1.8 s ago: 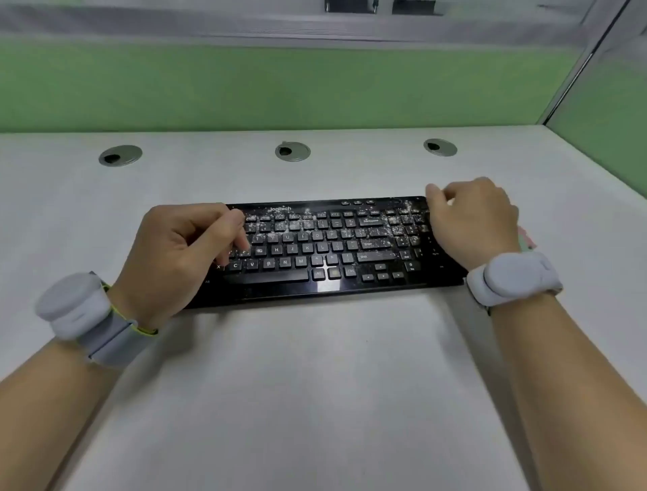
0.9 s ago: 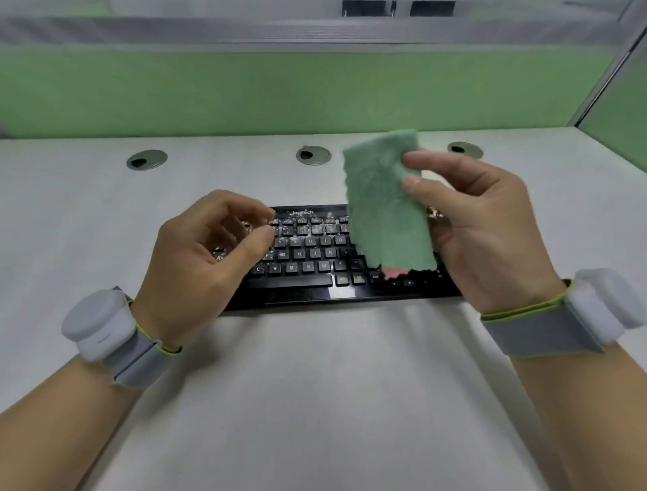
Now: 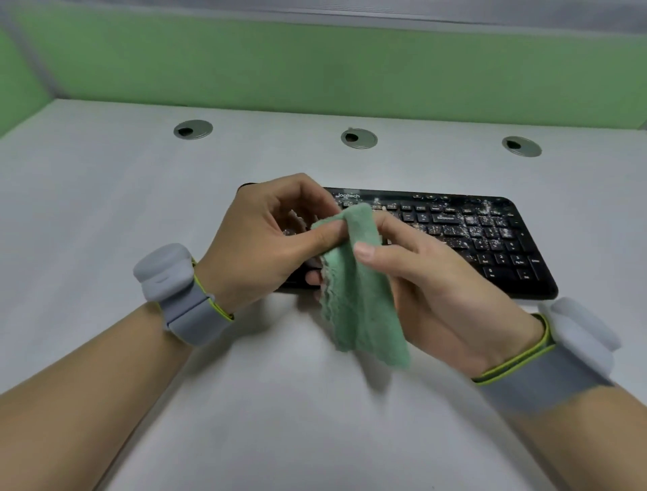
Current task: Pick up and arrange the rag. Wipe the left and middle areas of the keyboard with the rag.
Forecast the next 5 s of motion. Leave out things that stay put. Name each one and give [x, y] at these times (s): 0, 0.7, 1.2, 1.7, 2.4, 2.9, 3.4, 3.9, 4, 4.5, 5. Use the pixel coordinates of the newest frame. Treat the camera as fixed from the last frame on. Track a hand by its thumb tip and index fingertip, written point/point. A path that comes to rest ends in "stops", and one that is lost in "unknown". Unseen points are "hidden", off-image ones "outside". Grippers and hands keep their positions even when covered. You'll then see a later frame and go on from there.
green and pink rag: [359, 289] [408, 243] [416, 227] [331, 205] [237, 178] [258, 168] [228, 178] [234, 199] [257, 189] [280, 187] [257, 203]
left hand: [346, 221]/[333, 220] [243, 173]/[259, 175] [231, 183]/[251, 180] stops
right hand: [348, 255]/[329, 242] [413, 199]/[353, 206] [426, 186]/[390, 188] [344, 177]/[342, 172] [264, 184]/[259, 191] [293, 169]/[263, 171] [262, 178]/[235, 173] [269, 197]/[238, 196] [292, 187]/[261, 187] [311, 179]/[283, 186] [301, 194]/[268, 207]

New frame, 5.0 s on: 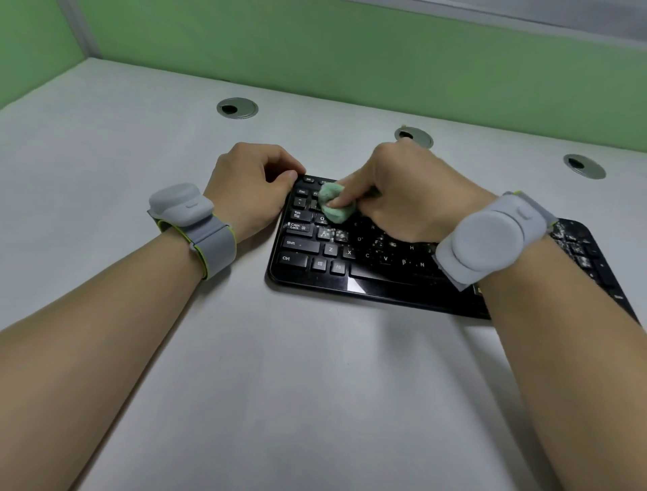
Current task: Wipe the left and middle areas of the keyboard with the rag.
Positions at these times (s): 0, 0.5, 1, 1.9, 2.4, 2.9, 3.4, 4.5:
green and pink rag: [335, 202] [297, 204] [332, 207] [283, 231] [340, 227] [354, 196] [346, 209] [328, 203]
right hand: [368, 194]/[329, 205] [316, 205]/[279, 206] [357, 205]/[316, 207] [300, 228]/[273, 234] [334, 238]/[324, 223] [352, 201]/[341, 200] [353, 216]/[339, 221] [330, 206]/[317, 204]

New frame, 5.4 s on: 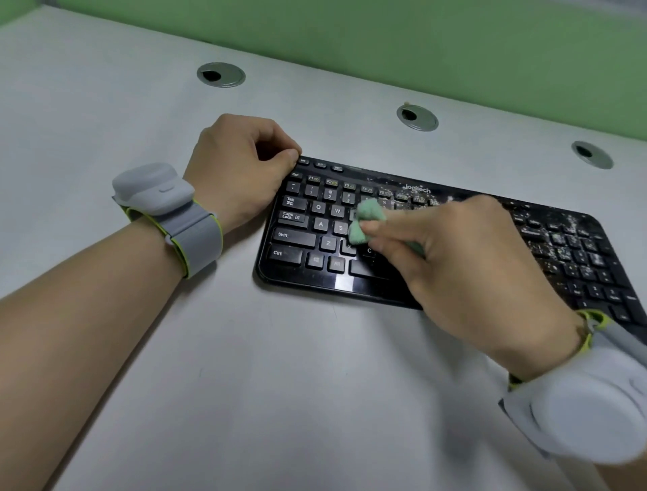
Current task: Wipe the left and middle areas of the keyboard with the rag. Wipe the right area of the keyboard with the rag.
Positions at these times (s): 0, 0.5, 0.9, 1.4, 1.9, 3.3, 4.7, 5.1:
green and pink rag: [367, 220] [369, 195] [369, 174] [463, 192] [511, 200] [591, 217] [417, 189] [327, 181]
left hand: [293, 148]/[299, 151] [294, 148]/[300, 150] [296, 150]/[300, 152] [295, 147]/[292, 140] [292, 142]/[295, 129] [520, 367]/[505, 364] [521, 355]/[507, 351] [507, 354]/[496, 347]
right hand: [375, 232]/[360, 226] [374, 201]/[366, 193] [381, 168]/[364, 162] [474, 190]/[455, 183] [522, 199]/[502, 193] [595, 215]/[580, 208] [427, 188]/[415, 182] [333, 177]/[321, 170]

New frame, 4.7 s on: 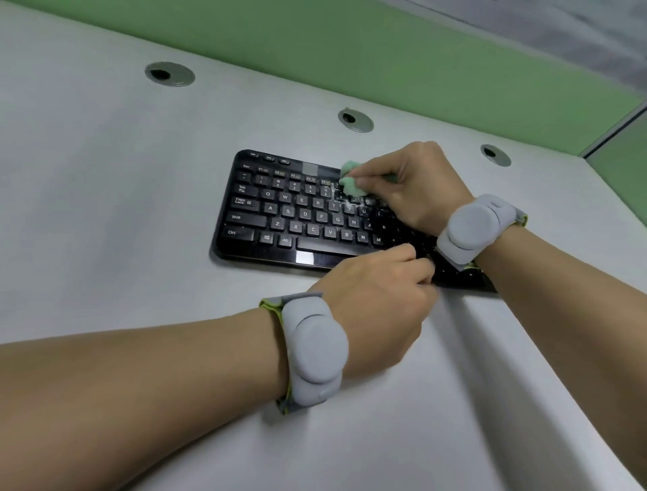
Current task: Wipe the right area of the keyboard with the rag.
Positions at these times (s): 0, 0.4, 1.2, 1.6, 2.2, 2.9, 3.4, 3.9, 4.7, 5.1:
green and pink rag: [353, 179] [275, 171] [388, 197] [440, 206] [504, 218] [515, 260] [543, 229] [501, 255] [503, 234] [472, 235]
left hand: [429, 301]/[422, 301] [420, 302]/[414, 300] [405, 301]/[409, 302] [403, 301]/[409, 303] [404, 300]/[410, 305] [408, 301]/[415, 307] [407, 302]/[414, 308] [406, 302]/[415, 309] [411, 302]/[411, 307] [414, 302]/[411, 307]
right hand: [361, 177]/[351, 173] [280, 167]/[269, 161] [397, 200]/[385, 194] [446, 209]/[433, 200] [502, 221]/[495, 215] [522, 262]/[512, 254] [539, 237]/[535, 224] [504, 264]/[493, 250] [506, 226]/[502, 217] [482, 244]/[471, 239]

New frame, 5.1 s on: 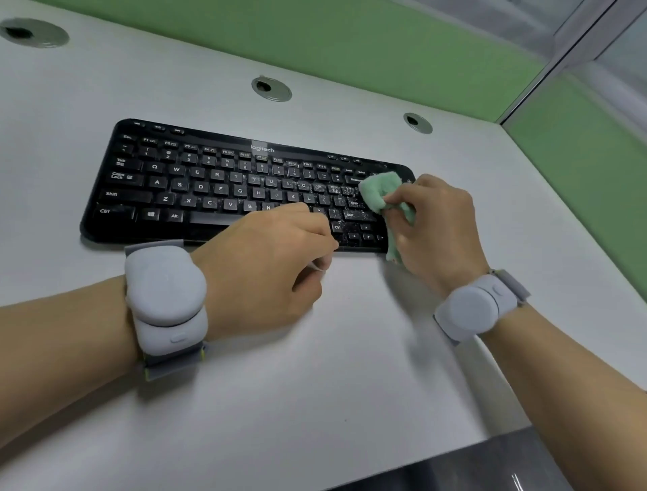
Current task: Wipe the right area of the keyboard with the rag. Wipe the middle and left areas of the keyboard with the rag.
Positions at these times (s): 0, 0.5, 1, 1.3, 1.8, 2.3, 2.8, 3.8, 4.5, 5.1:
green and pink rag: [384, 198] [391, 165] [400, 194] [384, 169] [379, 211] [361, 175] [358, 205] [347, 180] [328, 200] [345, 172]
left hand: [320, 269]/[317, 274] [319, 271]/[316, 276] [319, 268]/[317, 275] [321, 268]/[318, 275] [317, 268]/[317, 274] [318, 266]/[315, 274] [318, 268]/[315, 274] [316, 263]/[311, 271] [326, 260]/[291, 266] [328, 253]/[298, 268]
right hand: [393, 207]/[384, 203] [399, 167]/[394, 163] [407, 197]/[402, 192] [393, 161]/[392, 165] [380, 203]/[384, 209] [365, 159]/[373, 162] [357, 179]/[371, 182] [354, 136]/[367, 145] [326, 159]/[343, 171] [355, 122]/[369, 143]

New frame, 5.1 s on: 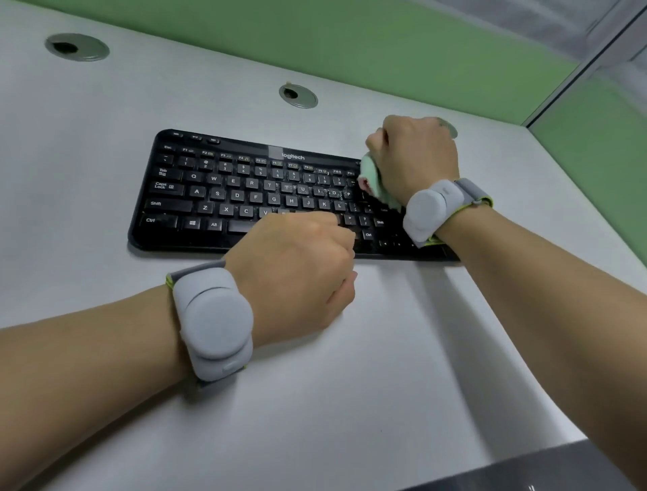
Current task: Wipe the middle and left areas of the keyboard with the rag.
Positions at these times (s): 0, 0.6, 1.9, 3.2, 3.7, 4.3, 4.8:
green and pink rag: [372, 180] [332, 209] [307, 215] [284, 197] [298, 160] [266, 209] [281, 165]
left hand: [363, 263]/[333, 278] [350, 241]/[313, 254] [289, 258]/[265, 277] [289, 265]/[264, 282] [288, 277]/[268, 286] [285, 288]/[266, 294] [289, 282]/[268, 288]
right hand: [383, 131]/[397, 151] [328, 169]/[346, 177] [296, 170]/[317, 179] [271, 152]/[292, 163] [301, 110]/[316, 126] [244, 168]/[268, 175] [276, 123]/[292, 137]

